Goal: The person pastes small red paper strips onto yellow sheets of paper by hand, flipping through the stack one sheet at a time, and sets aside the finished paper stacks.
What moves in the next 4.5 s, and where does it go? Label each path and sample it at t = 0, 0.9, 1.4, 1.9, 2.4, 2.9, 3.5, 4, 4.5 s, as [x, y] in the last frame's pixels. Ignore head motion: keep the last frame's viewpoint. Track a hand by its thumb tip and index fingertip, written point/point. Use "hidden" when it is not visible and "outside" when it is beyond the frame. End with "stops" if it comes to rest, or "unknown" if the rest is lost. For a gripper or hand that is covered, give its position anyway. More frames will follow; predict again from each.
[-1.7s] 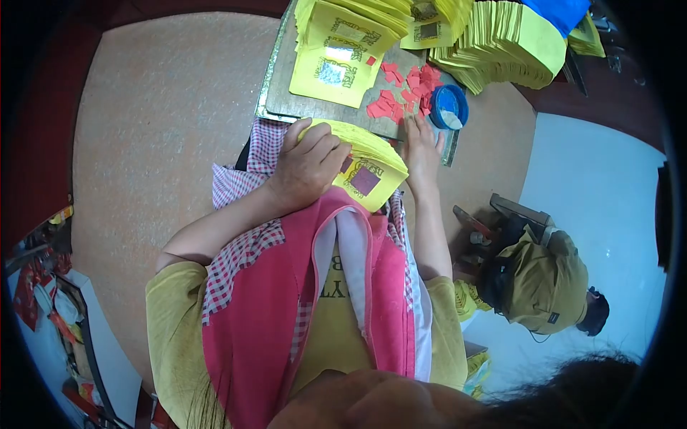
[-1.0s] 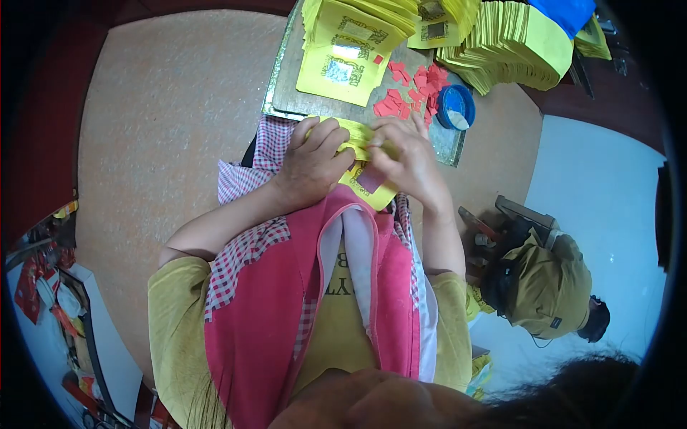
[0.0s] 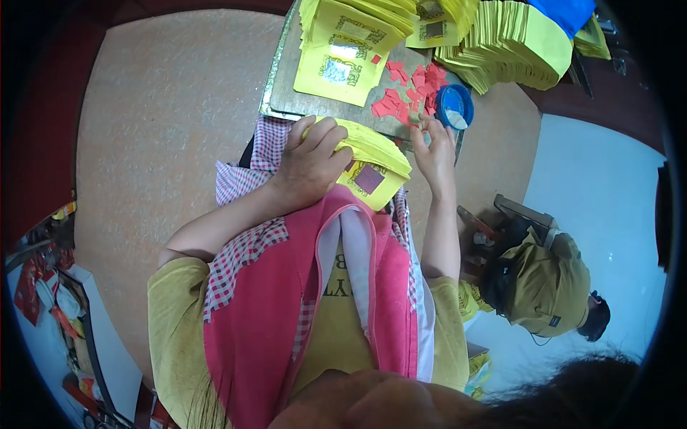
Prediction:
stack of yellow printed sheets: [369, 164] [369, 164] [361, 164] [356, 163] [355, 165] [357, 158] [358, 159] [370, 164] [357, 161]
left hand: [342, 161]/[347, 153] [341, 165]/[347, 154] [342, 163]/[347, 153] [344, 160]/[349, 149] [342, 164]/[347, 154] [341, 166]/[348, 154] [341, 166]/[348, 151] [343, 171]/[350, 156] [338, 175]/[346, 161]
right hand: [410, 129]/[415, 127] [406, 136]/[409, 117] [384, 153]/[386, 127] [382, 163]/[372, 133] [364, 150]/[368, 143] [377, 159]/[371, 136] [386, 163]/[374, 140] [403, 143]/[407, 117] [371, 155]/[376, 149]

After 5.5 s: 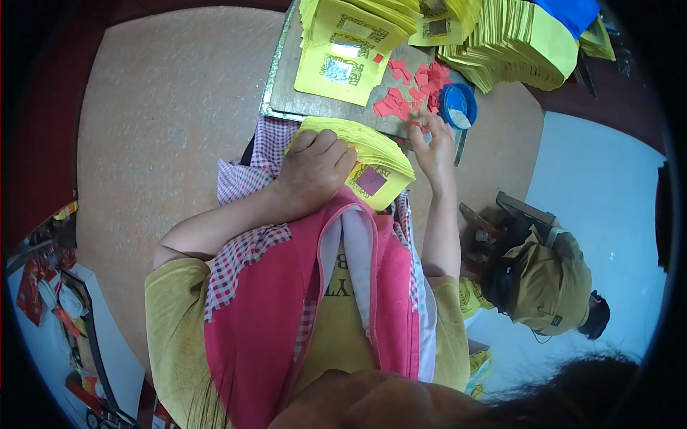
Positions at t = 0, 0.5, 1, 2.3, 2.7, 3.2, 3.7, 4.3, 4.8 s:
stack of yellow printed sheets: [371, 163] [358, 170] [359, 159] [373, 164] [358, 163] [371, 162] [371, 160] [371, 163] [360, 168]
right hand: [413, 130]/[414, 125] [361, 153]/[365, 140] [376, 161]/[369, 138] [415, 135]/[415, 114] [366, 158]/[373, 152] [399, 128]/[405, 118] [394, 151]/[391, 128] [401, 151]/[404, 128] [361, 150]/[366, 138]

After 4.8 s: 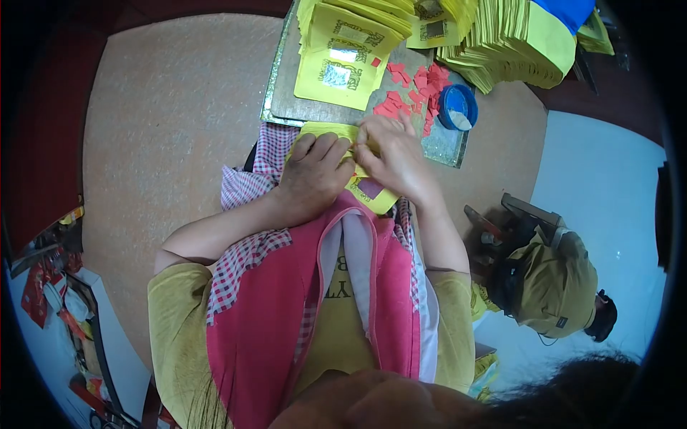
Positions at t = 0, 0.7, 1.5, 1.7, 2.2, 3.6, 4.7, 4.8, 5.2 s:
stack of yellow printed sheets: [360, 172] [371, 168] [358, 176] [360, 162] [360, 162] [345, 165] stops
bundle of yellow sheets with red strips: hidden hidden hidden hidden hidden [351, 86] [350, 66] stops
left hand: [341, 176]/[347, 162] [343, 170]/[349, 157] [341, 174]/[348, 160] [340, 175]/[347, 162] [341, 173]/[346, 161] [307, 73]/[307, 67] [328, 39]/[294, 23] [287, 45]/[261, 32] [278, 104]/[265, 79]
right hand: [360, 154]/[365, 141] [410, 134]/[412, 116] [363, 150]/[367, 140] [370, 160]/[373, 139] [379, 169]/[368, 149] [450, 144]/[458, 120] [434, 128]/[440, 119] [416, 137]/[418, 123] [412, 135]/[407, 117]

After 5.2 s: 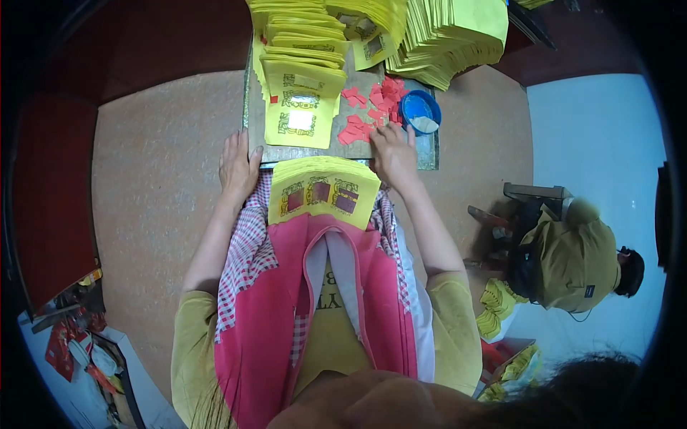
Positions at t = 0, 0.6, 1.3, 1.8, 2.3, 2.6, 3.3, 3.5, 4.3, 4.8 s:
stack of yellow printed sheets: [323, 191] [323, 191] [315, 193] [291, 186] [291, 186] [291, 186] [291, 186] [291, 186] [322, 192] [319, 190]
left hand: [256, 150]/[241, 131] [260, 170]/[246, 144] [263, 159]/[279, 167] [311, 183]/[328, 169] [317, 199]/[324, 201] [320, 192]/[328, 200] [324, 197]/[330, 204] [322, 191]/[331, 197] [317, 191]/[318, 182] [314, 187]/[315, 180]
right hand: [380, 149]/[372, 134] [352, 157]/[358, 145] [332, 171]/[334, 135] [325, 172]/[318, 140] [332, 189]/[324, 156] [335, 192]/[336, 157] [334, 189]/[322, 163] [347, 181]/[339, 147] [384, 147]/[380, 128] [371, 149]/[381, 135]

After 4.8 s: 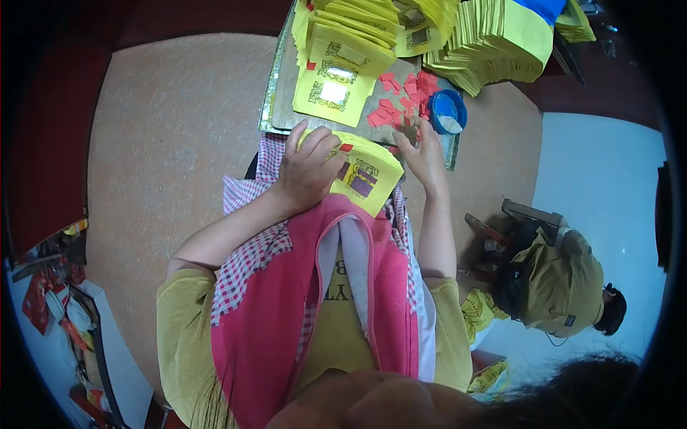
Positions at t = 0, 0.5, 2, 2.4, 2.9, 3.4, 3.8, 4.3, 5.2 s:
stack of yellow printed sheets: [361, 169] [348, 169] [360, 164] [360, 166] [342, 171] [341, 167] [344, 169] [341, 164] [341, 163]
right hand: [398, 138]/[409, 127] [372, 166]/[364, 132] [412, 147]/[405, 127] [403, 137]/[408, 130] [356, 159]/[360, 148] [368, 165]/[367, 139] [367, 156]/[362, 131] [362, 162]/[363, 141] [369, 161]/[360, 137]

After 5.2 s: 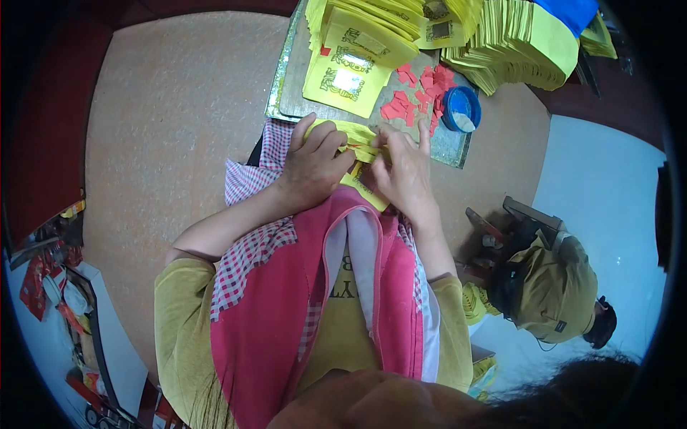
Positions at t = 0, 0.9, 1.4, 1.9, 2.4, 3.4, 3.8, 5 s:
stack of yellow printed sheets: [362, 164] [363, 163] [364, 165] [376, 169] [375, 167] [372, 164] stops
right hand: [382, 156]/[376, 131] [390, 163]/[376, 138] [393, 164]/[380, 139] [426, 143]/[423, 121] [416, 143]/[418, 124] [412, 135]/[415, 114] [417, 130]/[419, 128] [396, 137]/[401, 134]

